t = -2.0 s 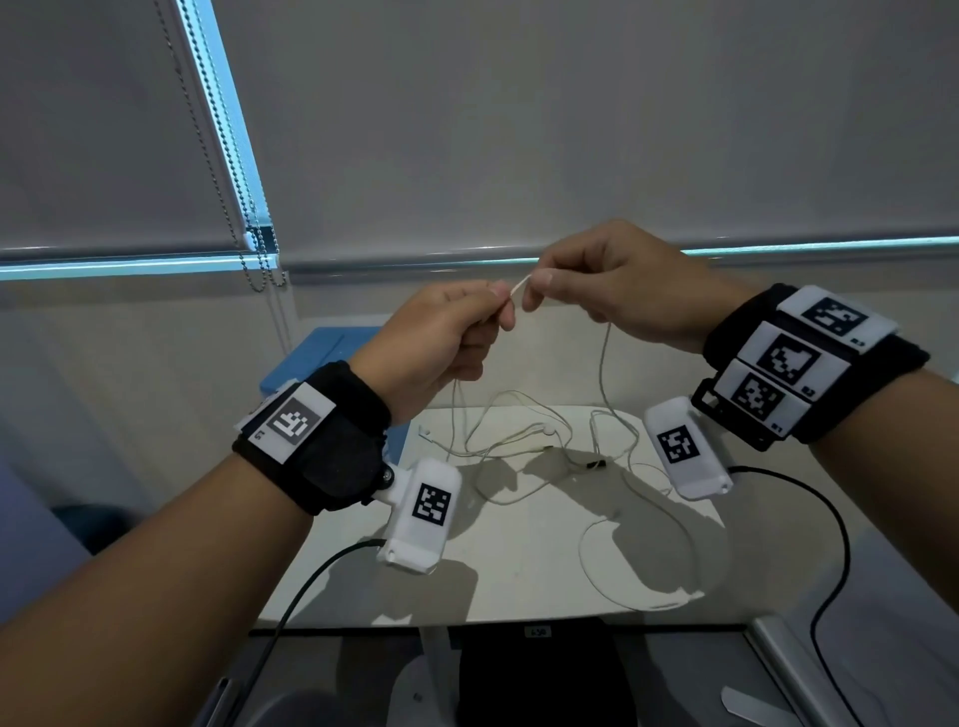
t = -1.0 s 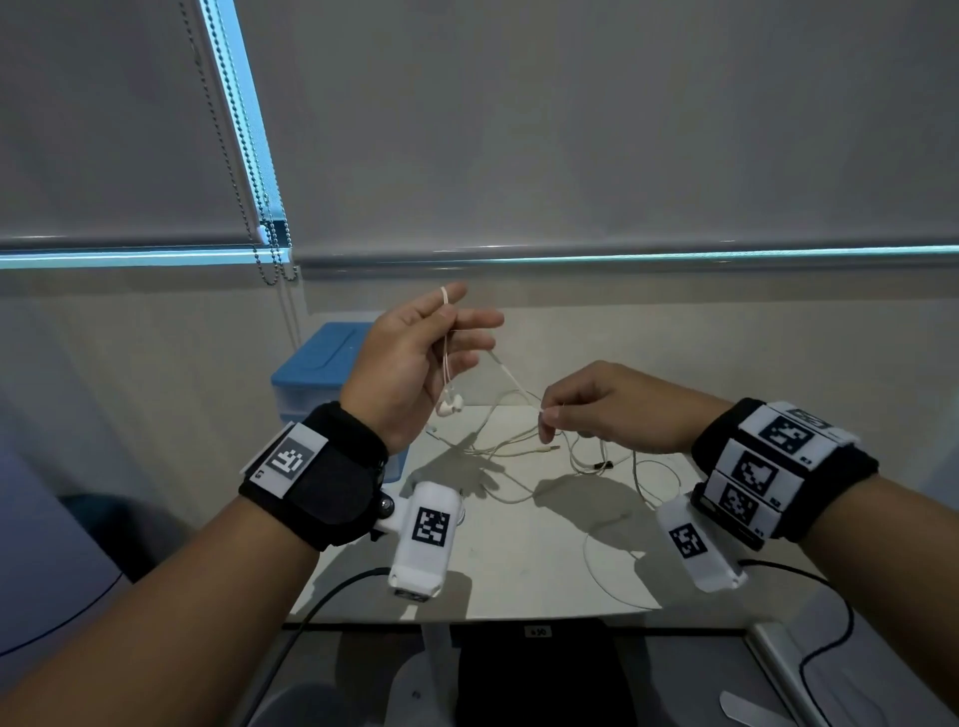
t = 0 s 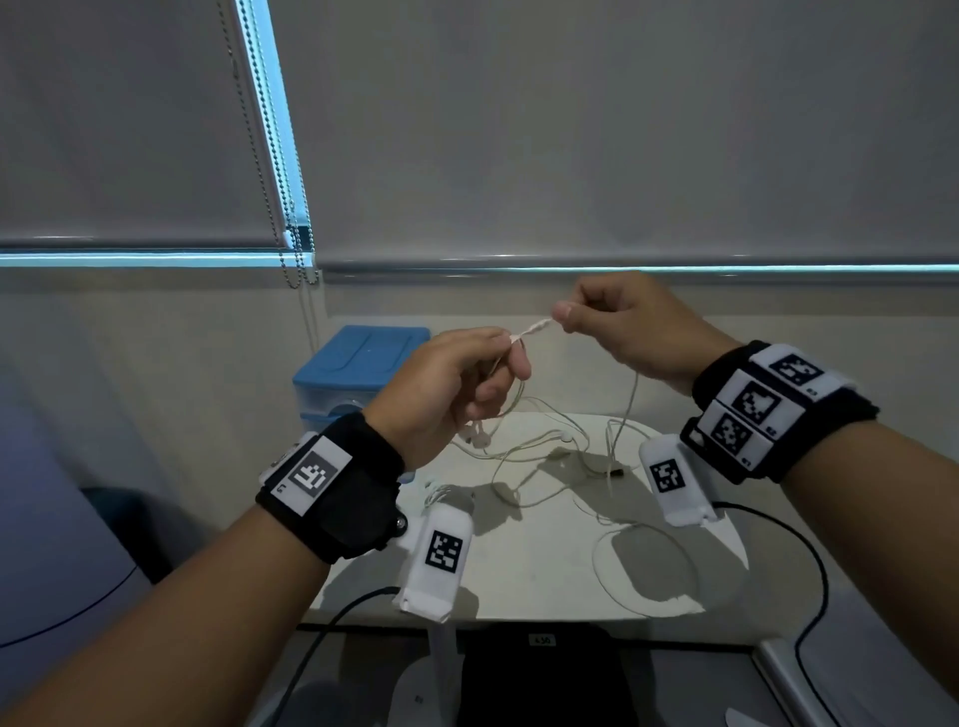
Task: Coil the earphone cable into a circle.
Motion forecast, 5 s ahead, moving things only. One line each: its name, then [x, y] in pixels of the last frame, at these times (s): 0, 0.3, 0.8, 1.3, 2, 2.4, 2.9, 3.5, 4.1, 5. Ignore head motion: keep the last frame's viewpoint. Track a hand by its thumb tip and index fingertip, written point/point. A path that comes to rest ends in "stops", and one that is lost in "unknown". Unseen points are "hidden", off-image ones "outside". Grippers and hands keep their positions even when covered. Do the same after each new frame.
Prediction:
white earphones with thin cable: [530, 330] [485, 364] [526, 335] [492, 353] [487, 339] [533, 333] [490, 337] [511, 341] [495, 346] [522, 335]
left hand: [501, 341]/[530, 373] [493, 334]/[507, 310] [503, 346]/[543, 353] [486, 316]/[509, 295] [482, 291]/[503, 277] [513, 325]/[540, 356] [483, 296]/[501, 274] [495, 307]/[537, 323] [502, 348]/[513, 361] [511, 306]/[517, 368]
right hand: [555, 306]/[576, 335] [521, 383]/[539, 417] [551, 297]/[561, 327] [514, 399]/[535, 432] [513, 376]/[531, 413] [547, 309]/[555, 337] [515, 400]/[526, 432] [549, 318]/[551, 346] [532, 400]/[529, 381] [532, 366]/[513, 362]

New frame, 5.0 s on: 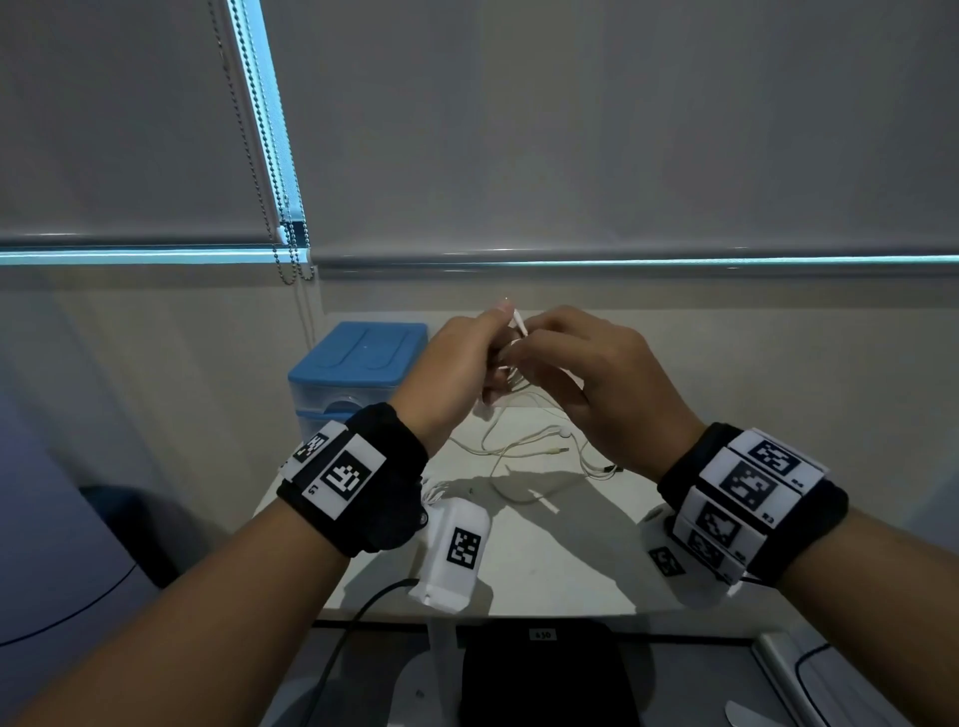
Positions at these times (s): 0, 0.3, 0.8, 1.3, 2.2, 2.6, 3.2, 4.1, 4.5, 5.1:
white earphones with thin cable: [517, 330] [502, 369] [519, 350] [519, 359] [520, 358] [508, 374] [515, 423] [531, 534] [527, 545] [527, 545]
cream earphones with black band: [536, 447] [536, 447] [536, 447] [536, 447] [536, 447] [536, 447] [536, 447] [536, 447] [536, 447] [581, 426]
left hand: [506, 301]/[512, 364] [508, 333]/[520, 354] [498, 335]/[512, 329] [497, 346]/[513, 337] [497, 349]/[512, 342] [487, 348]/[506, 341] [507, 438]/[514, 433] [517, 524]/[519, 504] [521, 491]/[515, 483] [542, 443]/[537, 450]
right hand: [527, 361]/[508, 357] [532, 345]/[517, 337] [540, 336]/[540, 322] [533, 350]/[541, 322] [536, 343]/[567, 321] [528, 376]/[528, 338] [531, 420]/[531, 425] [548, 530]/[545, 518] [550, 499]/[553, 497] [562, 418]/[565, 422]

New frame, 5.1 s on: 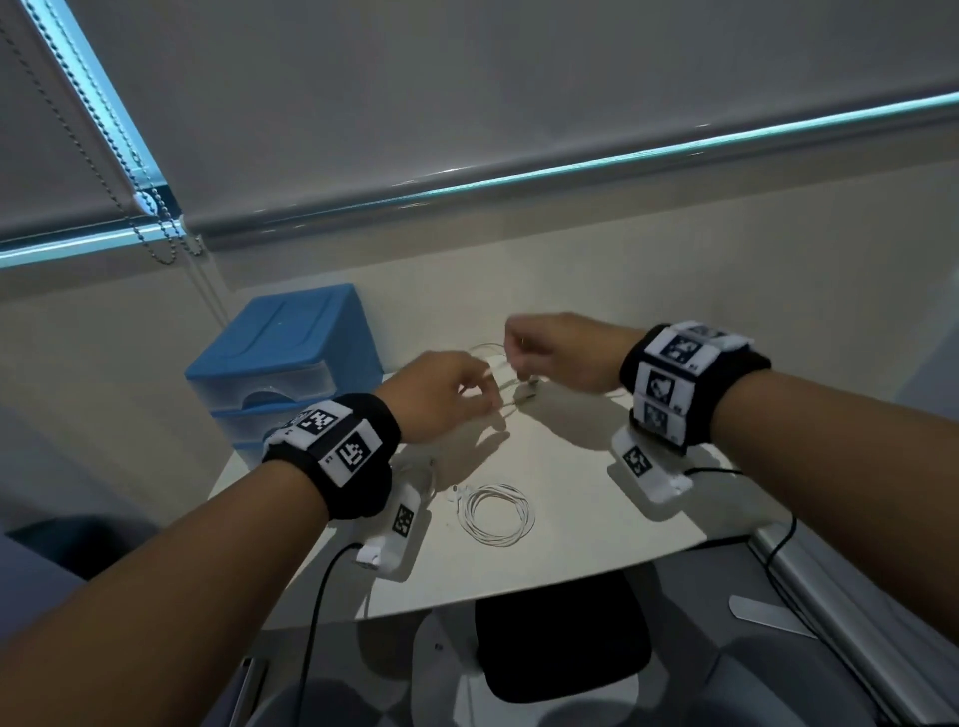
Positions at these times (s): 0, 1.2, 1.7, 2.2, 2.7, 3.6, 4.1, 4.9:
cream earphones with black band: [512, 384] [526, 344] [513, 337] [487, 342] [500, 322] [495, 281] [497, 285] [498, 244]
left hand: [498, 397]/[495, 406] [481, 275]/[495, 305] [458, 260]/[475, 297] [443, 253]/[461, 289] [488, 297]/[503, 285] [485, 278]/[484, 295] [487, 281]/[488, 294] [468, 254]/[478, 285]
right hand: [518, 365]/[521, 369] [546, 311]/[513, 277] [532, 306]/[487, 308] [502, 307]/[503, 307] [503, 295]/[506, 293] [527, 291]/[531, 288] [538, 295]/[533, 290] [541, 247]/[539, 255]

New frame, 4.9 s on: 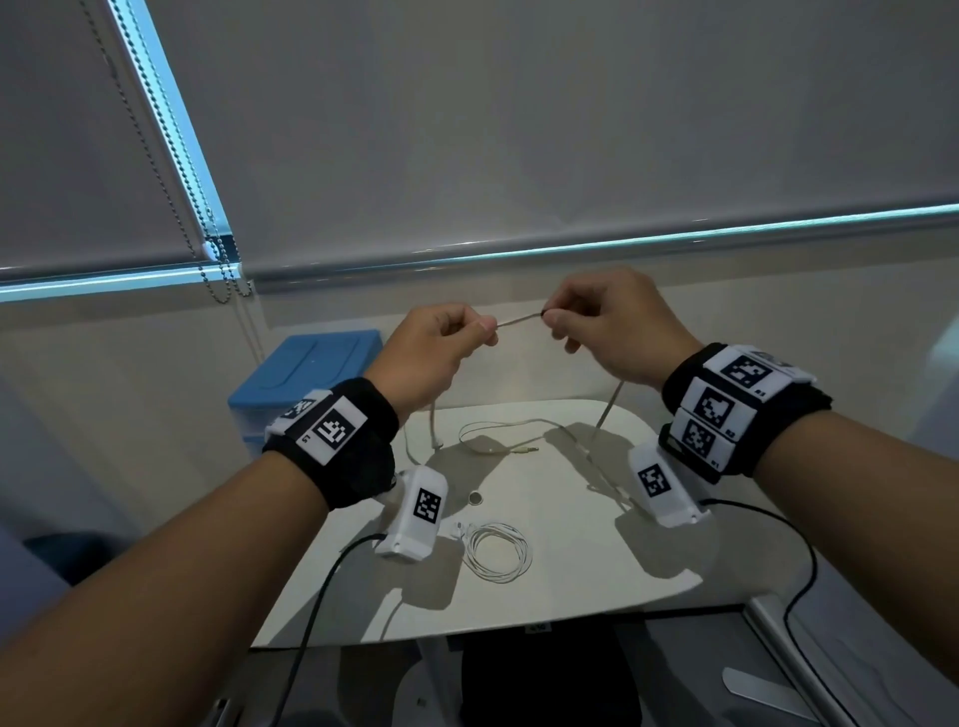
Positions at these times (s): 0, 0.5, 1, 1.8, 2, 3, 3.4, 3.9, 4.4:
cream earphones with black band: [520, 319] [525, 268] [513, 325] [451, 286] [418, 325] [422, 308] [476, 290] [440, 305] [490, 299]
left hand: [488, 316]/[495, 343] [481, 294]/[488, 329] [481, 274]/[495, 305] [402, 257]/[438, 245] [385, 254]/[413, 247] [403, 258]/[417, 235] [461, 285]/[497, 314] [431, 255]/[437, 226] [480, 270]/[516, 305]
right hand: [550, 315]/[549, 321] [591, 231]/[587, 245] [500, 286]/[491, 305] [501, 326]/[518, 364] [487, 377]/[514, 411] [466, 369]/[499, 404] [485, 264]/[510, 292] [487, 346]/[517, 382] [531, 249]/[567, 281]

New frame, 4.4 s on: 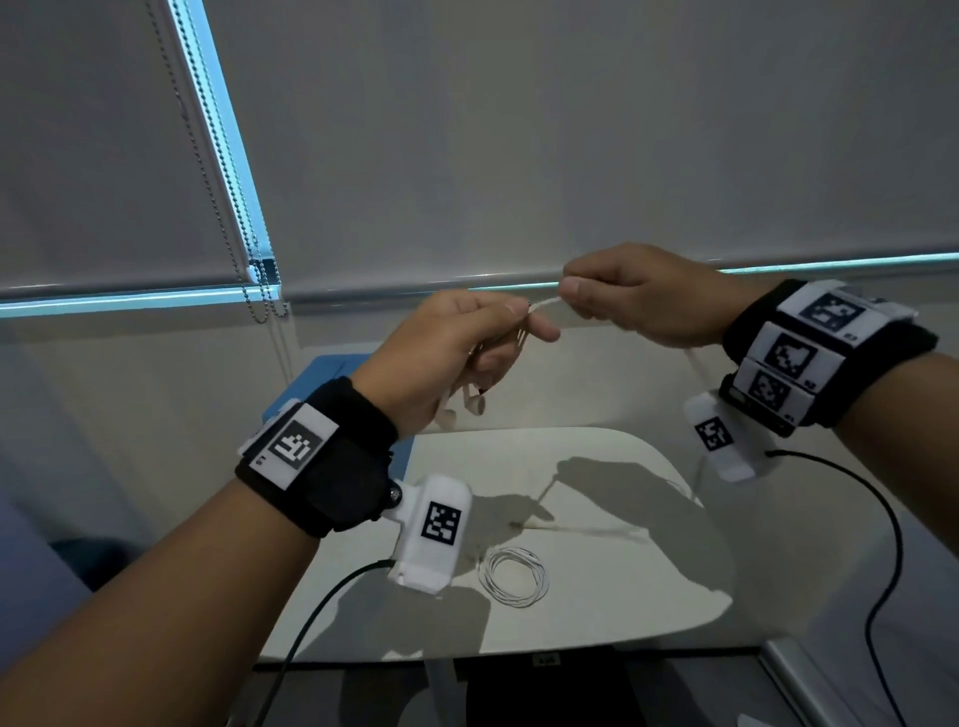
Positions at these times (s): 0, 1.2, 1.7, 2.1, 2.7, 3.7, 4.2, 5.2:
cream earphones with black band: [520, 330] [474, 313] [505, 334] [461, 325] [498, 377] [488, 361] [488, 368] [492, 369]
left hand: [513, 304]/[545, 337] [474, 270]/[494, 253] [499, 322]/[529, 347] [463, 306]/[473, 277] [490, 347]/[498, 379] [470, 341]/[470, 329] [473, 347]/[474, 337] [470, 357]/[474, 344]
right hand: [560, 285]/[593, 315] [520, 359]/[547, 390] [534, 301]/[552, 329] [497, 381]/[489, 400] [512, 330]/[519, 340] [509, 355]/[501, 347] [510, 362]/[498, 348] [513, 359]/[502, 331]

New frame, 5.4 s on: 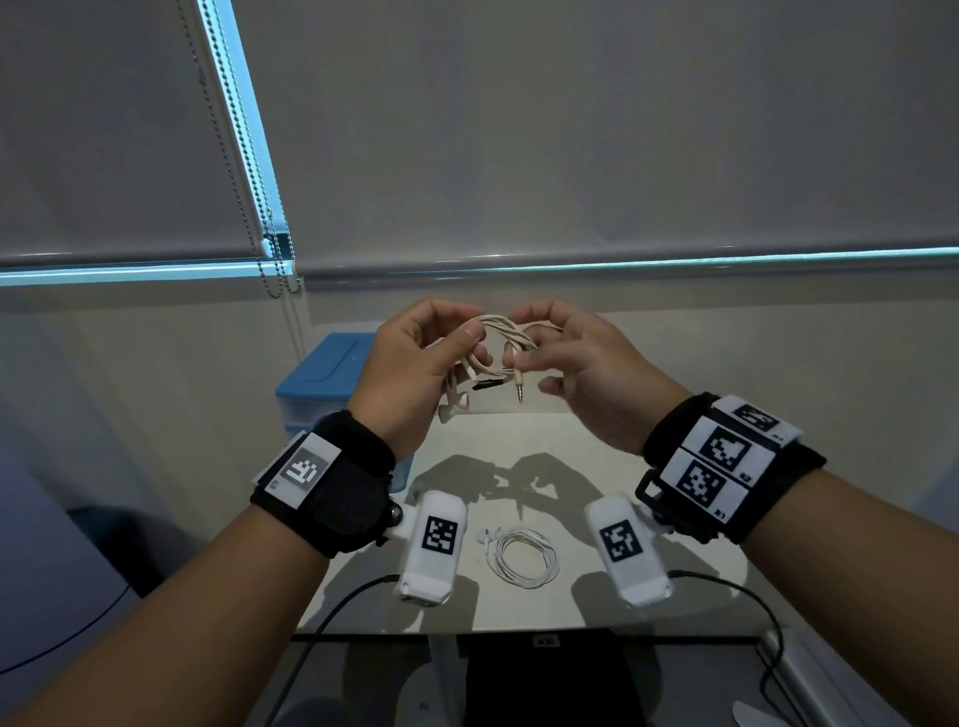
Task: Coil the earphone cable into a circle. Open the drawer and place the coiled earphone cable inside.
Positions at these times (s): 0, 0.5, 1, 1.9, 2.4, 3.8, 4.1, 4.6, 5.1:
cream earphones with black band: [498, 354] [522, 368] [519, 412] [528, 481] [519, 437] [531, 492] stops
left hand: [473, 331]/[479, 322] [506, 356]/[516, 330] [511, 396]/[510, 397] [518, 450]/[512, 456] [514, 443]/[505, 437] [515, 494]/[519, 481] [516, 496]/[513, 468] [518, 500]/[517, 502] [522, 494]/[522, 502]
right hand: [513, 360]/[508, 323] [529, 360]/[515, 334] [535, 410]/[526, 400] [536, 471]/[527, 469] [531, 430]/[522, 418] [568, 460]/[562, 470] [543, 478]/[559, 486] [541, 482]/[537, 474] [542, 490]/[539, 478]

